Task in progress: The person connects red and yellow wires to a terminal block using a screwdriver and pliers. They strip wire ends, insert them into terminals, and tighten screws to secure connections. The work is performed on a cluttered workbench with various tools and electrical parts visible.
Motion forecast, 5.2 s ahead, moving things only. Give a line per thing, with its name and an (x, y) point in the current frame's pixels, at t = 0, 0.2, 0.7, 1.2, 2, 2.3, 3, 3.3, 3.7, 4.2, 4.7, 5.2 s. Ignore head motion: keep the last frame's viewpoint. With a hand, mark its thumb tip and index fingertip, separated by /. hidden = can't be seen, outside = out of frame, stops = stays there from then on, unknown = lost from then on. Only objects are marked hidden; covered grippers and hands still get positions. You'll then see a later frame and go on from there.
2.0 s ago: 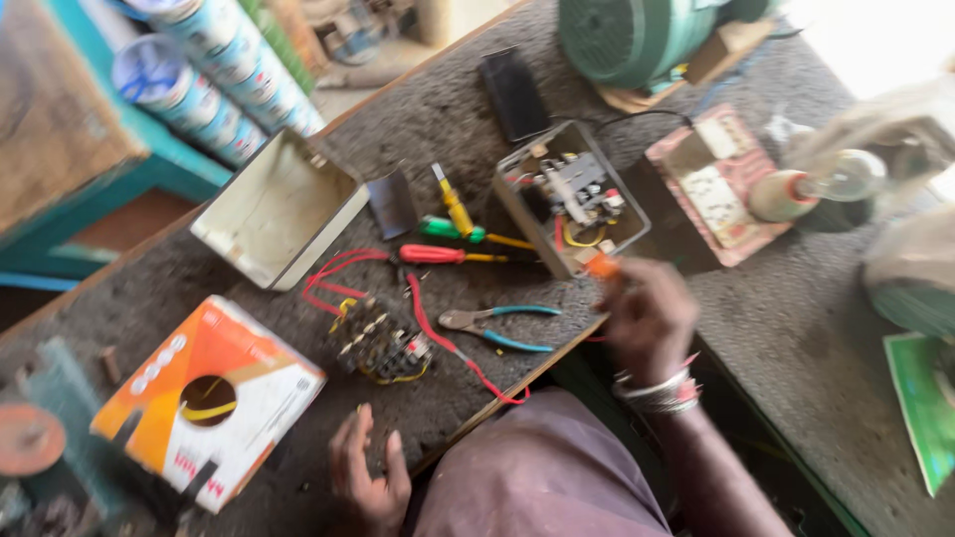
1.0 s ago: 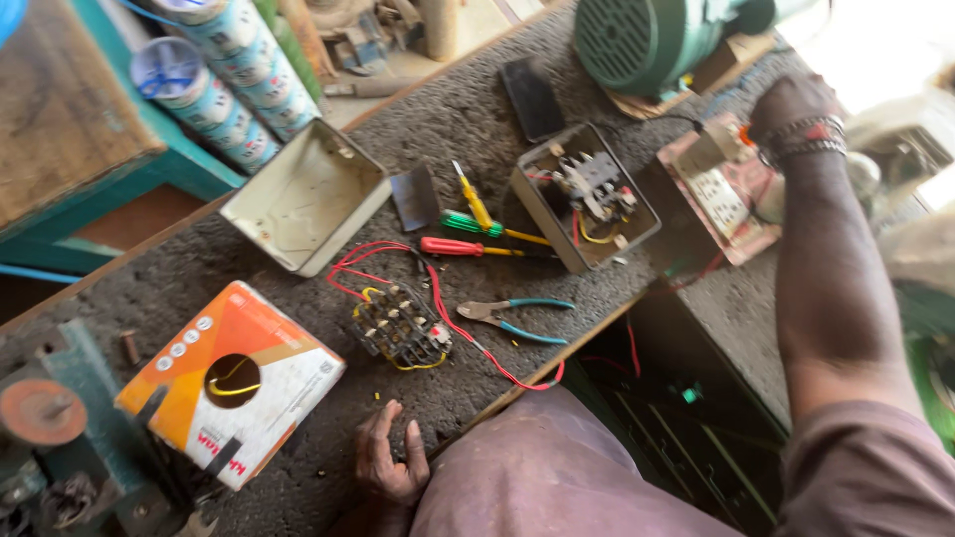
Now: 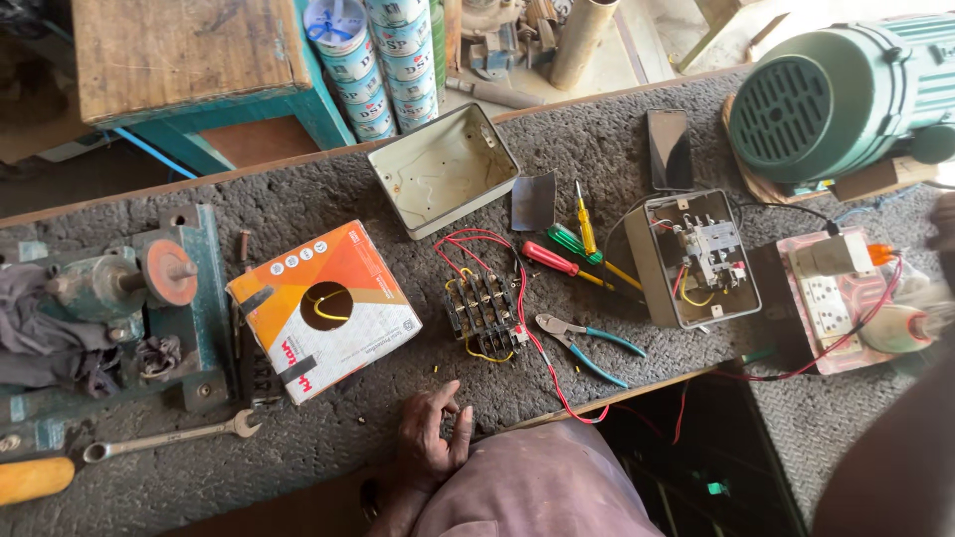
yellow tester screwdriver: (585, 222) (585, 222) (580, 200) (482, 291) (474, 293) (478, 293) (537, 309) (536, 324) (520, 301) (490, 297) (486, 295) (478, 298)

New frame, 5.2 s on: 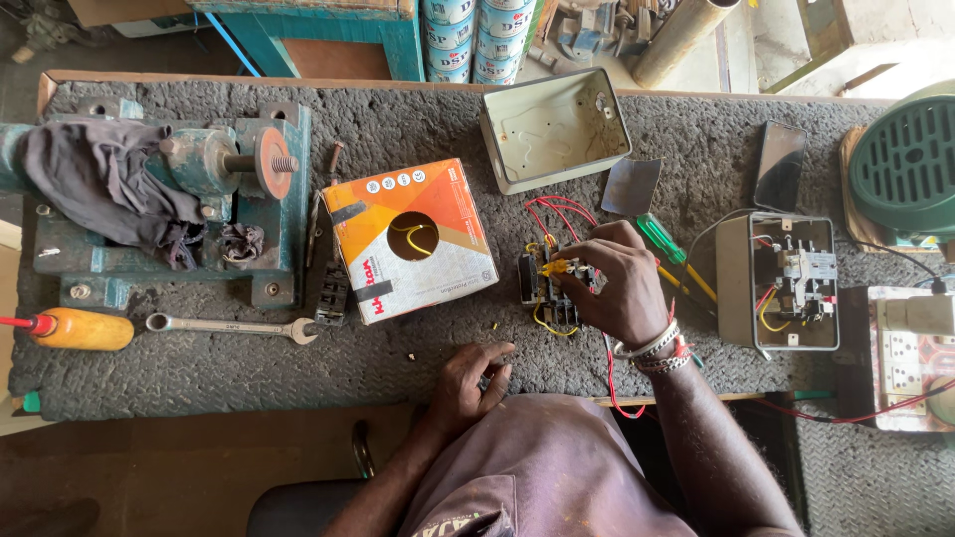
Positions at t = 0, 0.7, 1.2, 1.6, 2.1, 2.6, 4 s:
yellow tester screwdriver: (561, 267) (558, 268) (557, 271) (552, 275) (553, 275) (704, 264) (630, 308)
right hand: (560, 281)/(558, 256) (559, 283)/(559, 256) (555, 286)/(557, 262) (550, 289)/(552, 264) (549, 288)/(551, 264) (686, 269)/(696, 251) (621, 320)/(633, 302)

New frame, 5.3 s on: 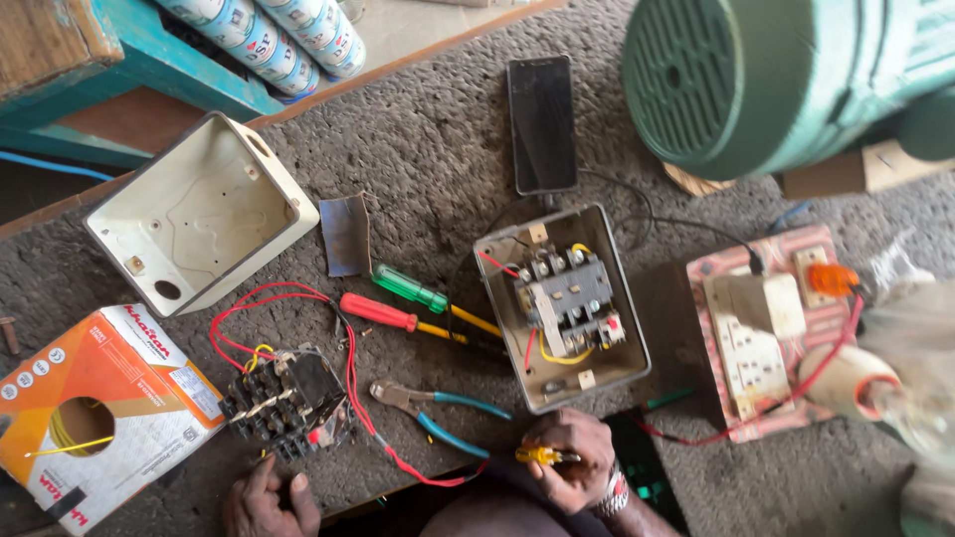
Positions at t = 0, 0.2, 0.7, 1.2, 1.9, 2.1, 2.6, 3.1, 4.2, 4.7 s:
yellow tester screwdriver: (543, 455) (553, 452) (549, 466) (536, 465) (541, 469) (541, 471) (552, 478) (549, 471) (557, 445) (542, 424)
left hand: (301, 462)/(268, 448) (302, 463)/(278, 466) (298, 469)/(289, 484) (297, 467)/(287, 482) (292, 477)/(284, 492) (295, 484)/(282, 499) (290, 474)/(281, 489) (293, 471)/(281, 488) (303, 455)/(296, 475) (314, 458)/(308, 477)
right hand: (535, 458)/(541, 443) (543, 460)/(551, 443) (541, 455)/(554, 443) (543, 453)/(554, 438) (542, 455)/(551, 433) (538, 458)/(547, 434) (537, 470)/(544, 439) (537, 470)/(547, 457) (548, 441)/(553, 420) (531, 416)/(544, 396)

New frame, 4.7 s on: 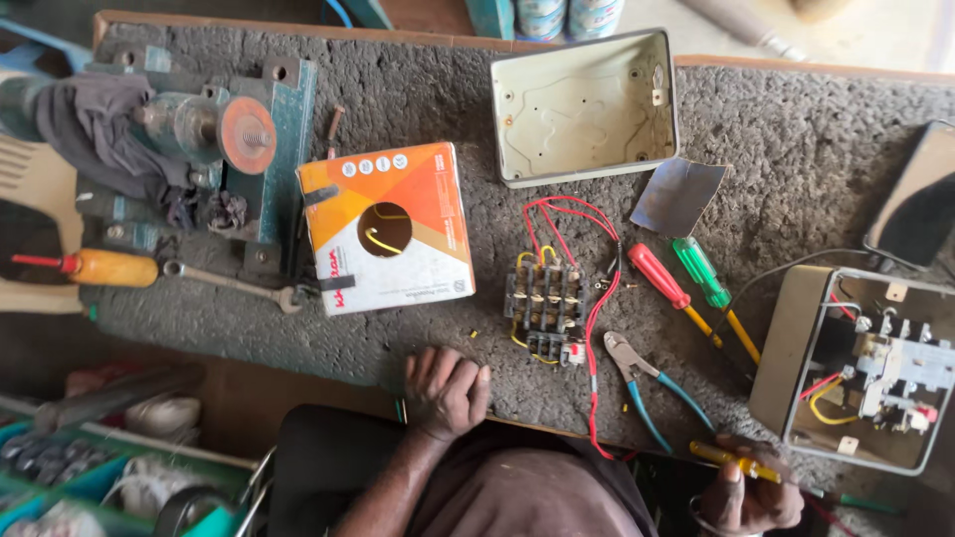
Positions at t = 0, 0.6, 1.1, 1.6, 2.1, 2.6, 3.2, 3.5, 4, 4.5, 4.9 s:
yellow tester screwdriver: (742, 464) (673, 422) (550, 326) (559, 332) (539, 324) (557, 323) (578, 321) (587, 326) (578, 325) (585, 328) (584, 332)
left hand: (488, 366)/(470, 378) (453, 376)/(437, 379) stops
right hand: (738, 452)/(752, 440) (655, 404)/(678, 400) (540, 321)/(547, 305) (542, 324)/(548, 308) (534, 323)/(539, 309) (549, 324)/(556, 308) (569, 320)/(584, 308) stops

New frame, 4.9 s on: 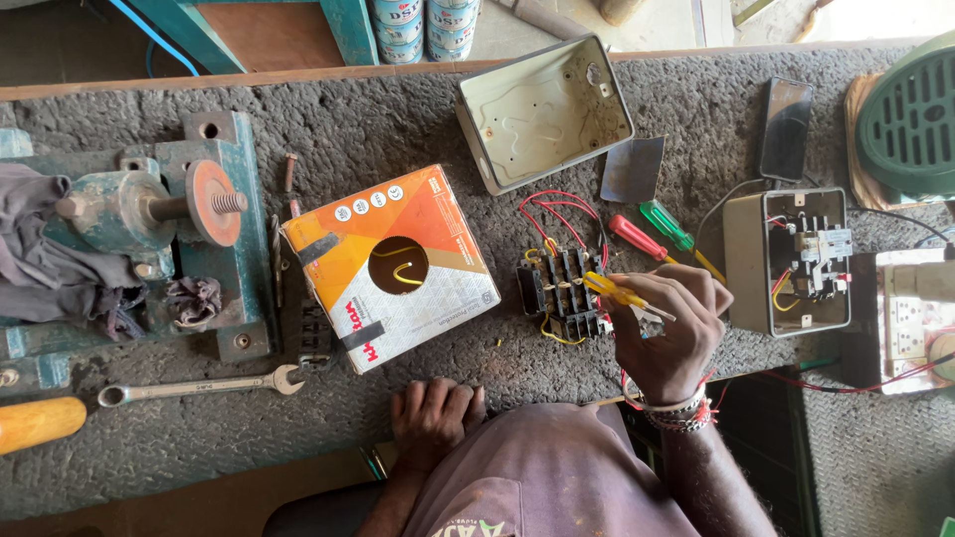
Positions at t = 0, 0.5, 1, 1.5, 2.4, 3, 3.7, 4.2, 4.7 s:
yellow tester screwdriver: (619, 292) (608, 290) (622, 292) (620, 287) (650, 313) (639, 330) (665, 348) (633, 336) (641, 336)
right hand: (601, 294)/(615, 278) (599, 293)/(613, 278) (606, 293)/(621, 278) (612, 288)/(626, 276) (637, 313)/(651, 302) (619, 331)/(637, 316) (645, 343)/(663, 336) (618, 334)/(632, 326) (625, 335)/(642, 329)

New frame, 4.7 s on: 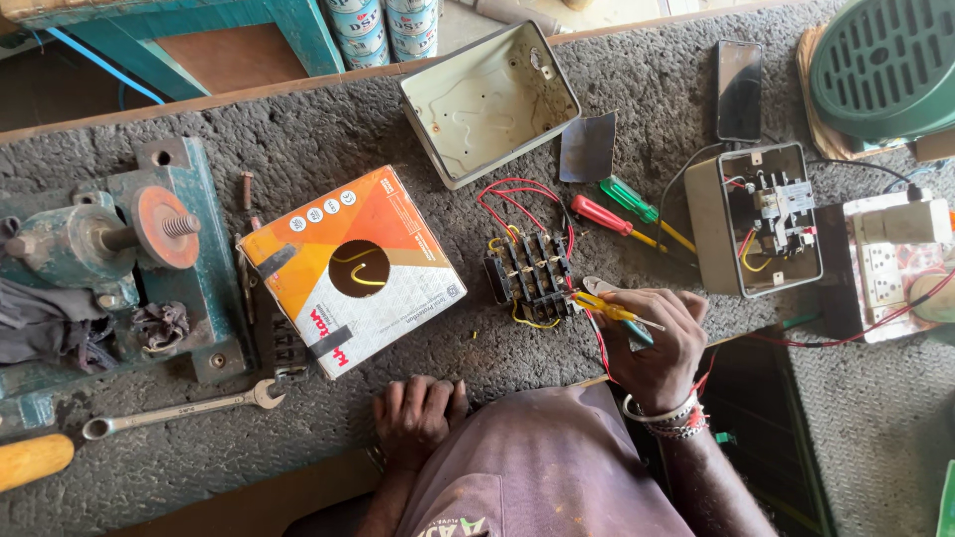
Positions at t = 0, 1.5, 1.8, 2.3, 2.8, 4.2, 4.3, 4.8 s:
yellow tester screwdriver: (609, 309) (606, 310) (620, 308) (605, 305) (604, 304) (594, 272) (591, 265) (540, 275)
right hand: (594, 309)/(609, 301) (589, 308)/(603, 303) (598, 307)/(614, 301) (588, 306)/(600, 300) (588, 304)/(603, 300) (581, 273)/(594, 264) (576, 265)/(591, 257) (533, 282)/(539, 268)

